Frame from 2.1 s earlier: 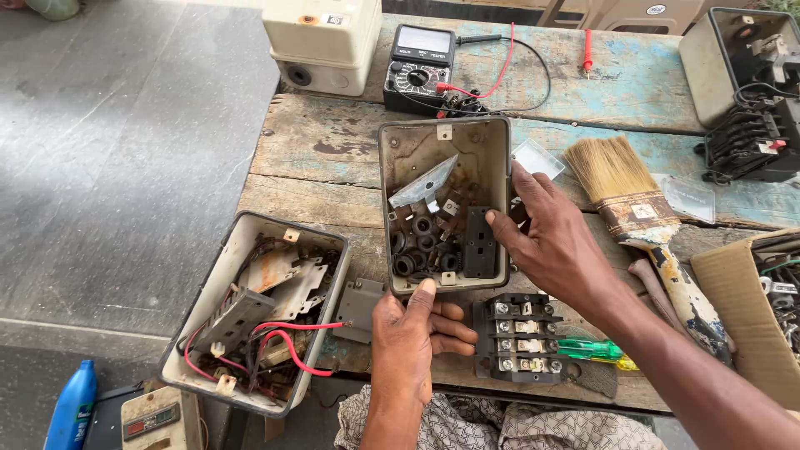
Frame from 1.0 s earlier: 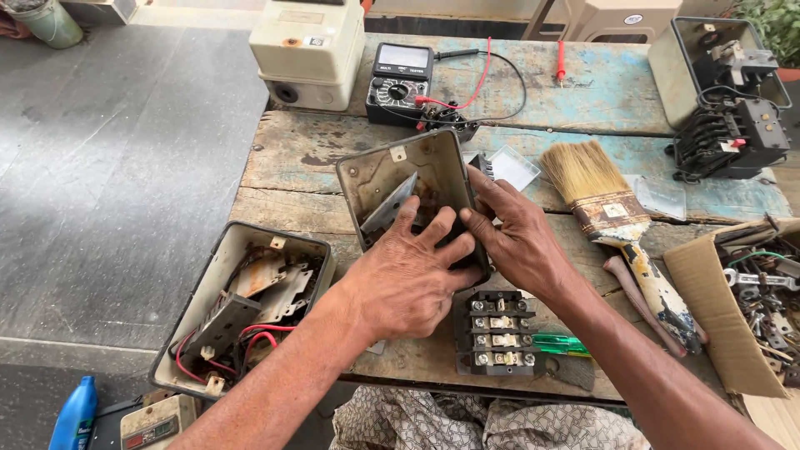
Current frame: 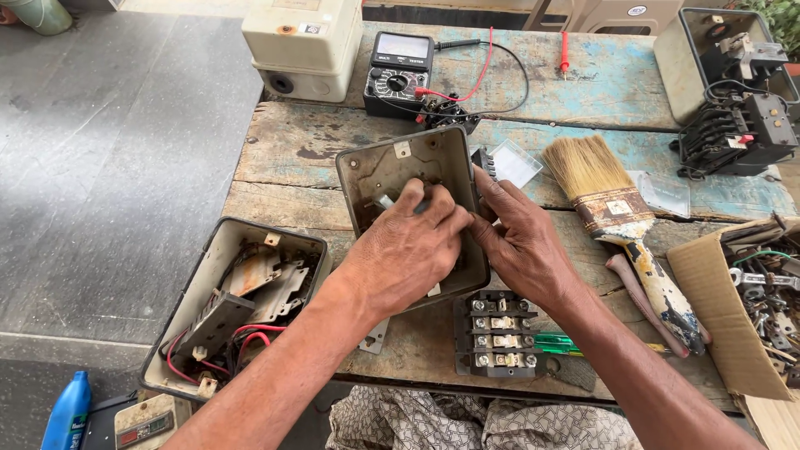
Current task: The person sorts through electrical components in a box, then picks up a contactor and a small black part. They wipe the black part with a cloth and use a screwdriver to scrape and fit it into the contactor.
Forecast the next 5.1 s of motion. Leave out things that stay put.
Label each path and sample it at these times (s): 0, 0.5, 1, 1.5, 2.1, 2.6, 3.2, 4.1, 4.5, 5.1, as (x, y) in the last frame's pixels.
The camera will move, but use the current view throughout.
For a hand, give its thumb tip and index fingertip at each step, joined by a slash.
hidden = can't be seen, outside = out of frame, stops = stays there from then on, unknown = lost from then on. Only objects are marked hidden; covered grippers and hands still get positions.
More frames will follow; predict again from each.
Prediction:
perforated silver metal plate: (385, 202) (394, 194) (403, 186) (403, 191) (402, 189) (405, 196) (416, 200) hidden hidden hidden
black rectangular plastic cover with holes: hidden hidden hidden hidden (444, 214) (443, 224) (445, 233) (449, 246) (452, 248) (450, 252)
left hand: (436, 251)/(432, 233) (431, 241)/(456, 191) (435, 246)/(459, 200) (424, 254)/(450, 213) (434, 243)/(457, 224) (400, 297)/(426, 244) (428, 265)/(448, 257) (426, 274)/(427, 268) (431, 272)/(451, 267) (424, 278)/(427, 271)

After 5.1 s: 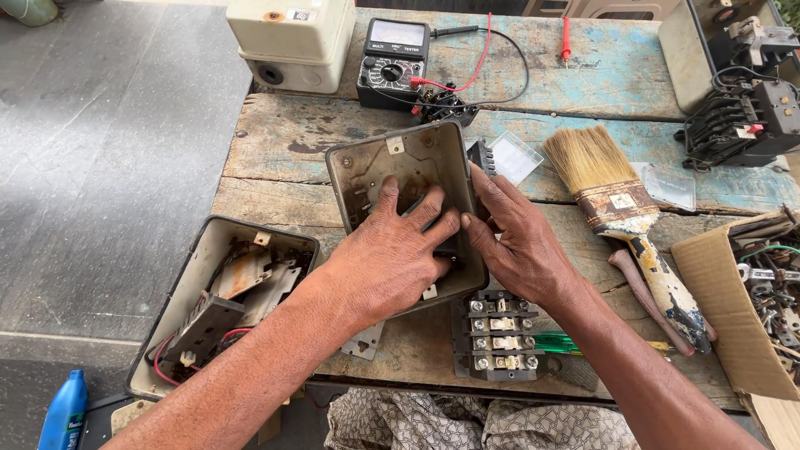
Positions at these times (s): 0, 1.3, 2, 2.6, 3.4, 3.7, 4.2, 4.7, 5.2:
grey metal box of small parts and rubber grommets: (406, 210) (405, 209) (406, 210) (408, 210) (409, 219) (410, 220) (410, 225) stops
left hand: (419, 276)/(422, 269) (418, 289)/(414, 276) (427, 283)/(426, 279) (424, 285)/(425, 285) (429, 270)/(454, 278) (437, 276)/(432, 284) (435, 276)/(432, 261) (429, 273)/(433, 267) (425, 279)/(428, 281)
right hand: (462, 219)/(467, 161) (462, 219)/(467, 162) (462, 217)/(466, 162) (463, 215)/(468, 162) (460, 209)/(454, 170) (460, 208)/(451, 169) (456, 212)/(451, 172) (448, 213)/(455, 175) (471, 260)/(464, 250)

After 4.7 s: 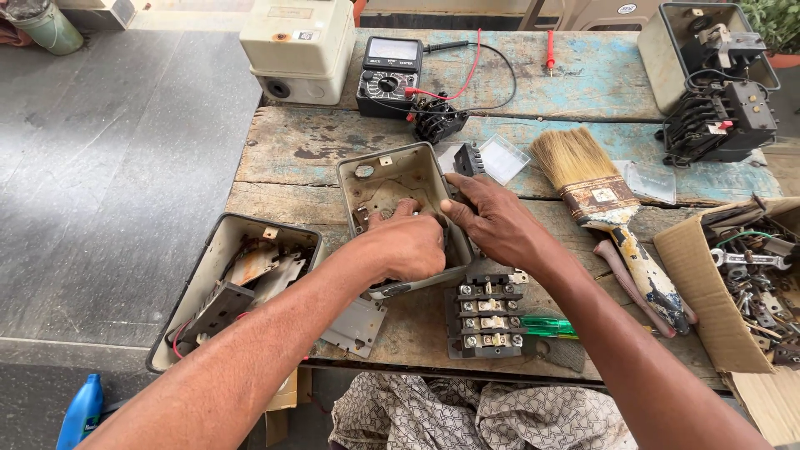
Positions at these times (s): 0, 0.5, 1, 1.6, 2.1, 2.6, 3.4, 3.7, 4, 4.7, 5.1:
perforated silver metal plate: hidden hidden (391, 212) (370, 204) (377, 208) (381, 209) (380, 201) (373, 193) (371, 195) (365, 200) (370, 189)
black rectangular plastic cover with holes: hidden hidden (423, 234) (394, 198) (408, 190) (398, 187) (403, 186) stops
left hand: (424, 259)/(428, 256) (421, 265)/(424, 269) (413, 271)/(410, 258) (372, 254)/(383, 199) (386, 261)/(375, 179) (364, 249)/(362, 173) (359, 226)/(358, 159) (369, 255)/(377, 166) (377, 240)/(369, 170) (341, 203)/(325, 170) (364, 206)/(341, 175)
right hand: (439, 202)/(446, 169) (461, 243)/(455, 235) (438, 248)/(434, 227) (420, 226)/(407, 181) (430, 229)/(415, 174) (416, 240)/(400, 163) (399, 213)/(387, 153) (416, 228)/(393, 152) (407, 259)/(380, 161) (381, 278)/(357, 163) (402, 201)/(399, 163)

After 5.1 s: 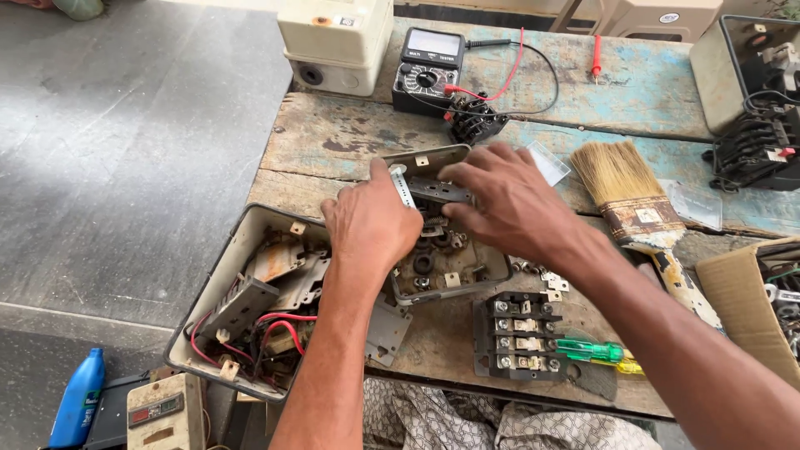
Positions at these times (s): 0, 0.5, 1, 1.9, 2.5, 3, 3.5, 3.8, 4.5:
perforated silver metal plate: (402, 191) (408, 200) (404, 202) (404, 202) (401, 202) (416, 208) stops
tiny metal contact piece: hidden hidden hidden hidden hidden (461, 248) (516, 281) (564, 325) (549, 356)
left hand: (399, 212)/(377, 176) (385, 184)/(379, 157) (384, 186)/(379, 163) (382, 190)/(373, 159) (382, 170)/(371, 145) (455, 265)/(465, 251) (514, 286)/(515, 285) (565, 327)/(574, 335) (542, 381)/(536, 355)
right hand: (442, 212)/(442, 171) (431, 275)/(413, 273) (412, 276)/(397, 268) (407, 277)/(398, 266) (408, 279)/(406, 266) (463, 251)/(459, 251) (530, 281)/(514, 278) (572, 327)/(558, 323) (562, 368)/(564, 349)

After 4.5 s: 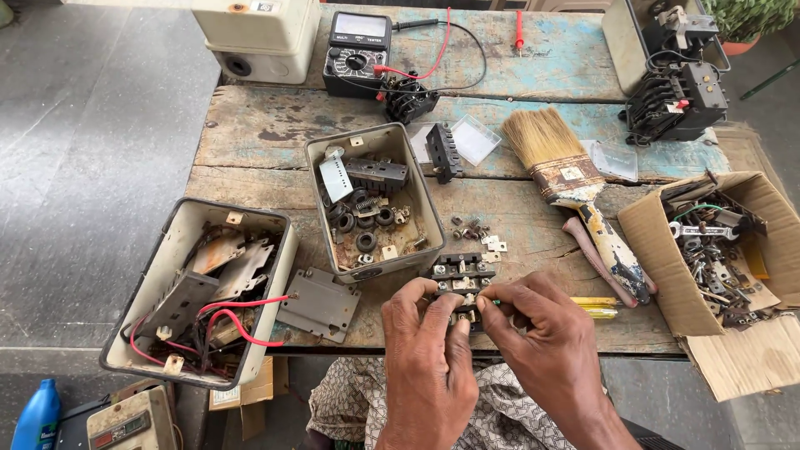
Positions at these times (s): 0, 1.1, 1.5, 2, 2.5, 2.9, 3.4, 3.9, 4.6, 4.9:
grey metal box of small parts and rubber grommets: (372, 201) (372, 201) (372, 201) (372, 201) (370, 198) (384, 182) stops
tiny metal contact piece: (471, 300) (467, 298) (471, 298) (481, 232) hidden hidden hidden hidden hidden hidden
left hand: (464, 323)/(458, 301) (470, 339)/(464, 301) (471, 340)/(465, 304) (361, 275)/(332, 254) (338, 249)/(304, 223) (358, 232)/(318, 200) (352, 220)/(336, 168) (351, 225)/(329, 169) (348, 222)/(333, 174) (345, 221)/(332, 175)
right hand: (484, 309)/(485, 293) (476, 312)/(476, 291) (482, 316)/(482, 293) (493, 238)/(491, 236) (410, 201)/(439, 181) (435, 186)/(450, 198) (427, 173)/(435, 150) (422, 206)/(416, 196) (416, 228)/(418, 224) (411, 227)/(421, 224)

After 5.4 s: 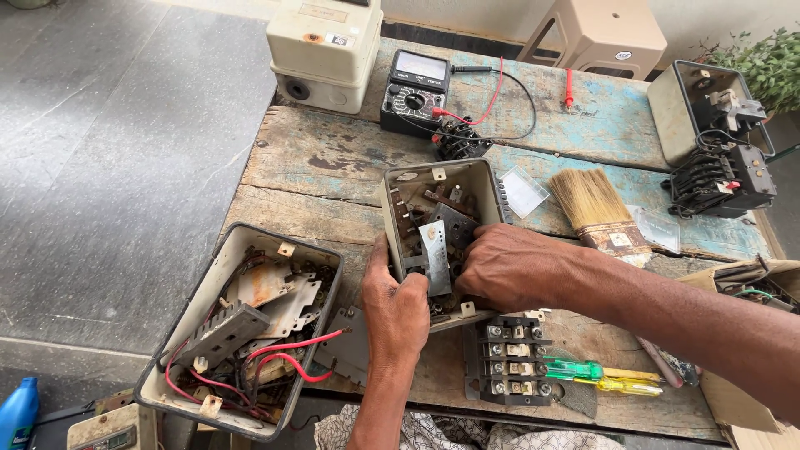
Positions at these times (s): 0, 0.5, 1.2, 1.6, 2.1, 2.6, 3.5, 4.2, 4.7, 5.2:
tiny metal contact piece: hidden hidden (556, 347) (564, 361) (575, 382) (583, 388) (541, 367) (537, 363) (535, 362) hidden
left hand: (414, 279)/(414, 234) (416, 278)/(406, 231) (498, 324)/(500, 299) (572, 371)/(574, 371) (578, 386)/(581, 386) (578, 388)/(581, 391) (537, 400)/(530, 368) (532, 401)/(527, 362) (532, 399)/(528, 363) (517, 386)/(515, 350)
right hand: (481, 295)/(485, 292) (467, 290)/(484, 287) (568, 355)/(560, 349) (570, 366)/(563, 359) (586, 402)/(576, 374) (612, 364)/(592, 384) (555, 378)/(555, 364) (551, 381)/(549, 361) (554, 386)/(551, 364) (559, 291)/(550, 279)

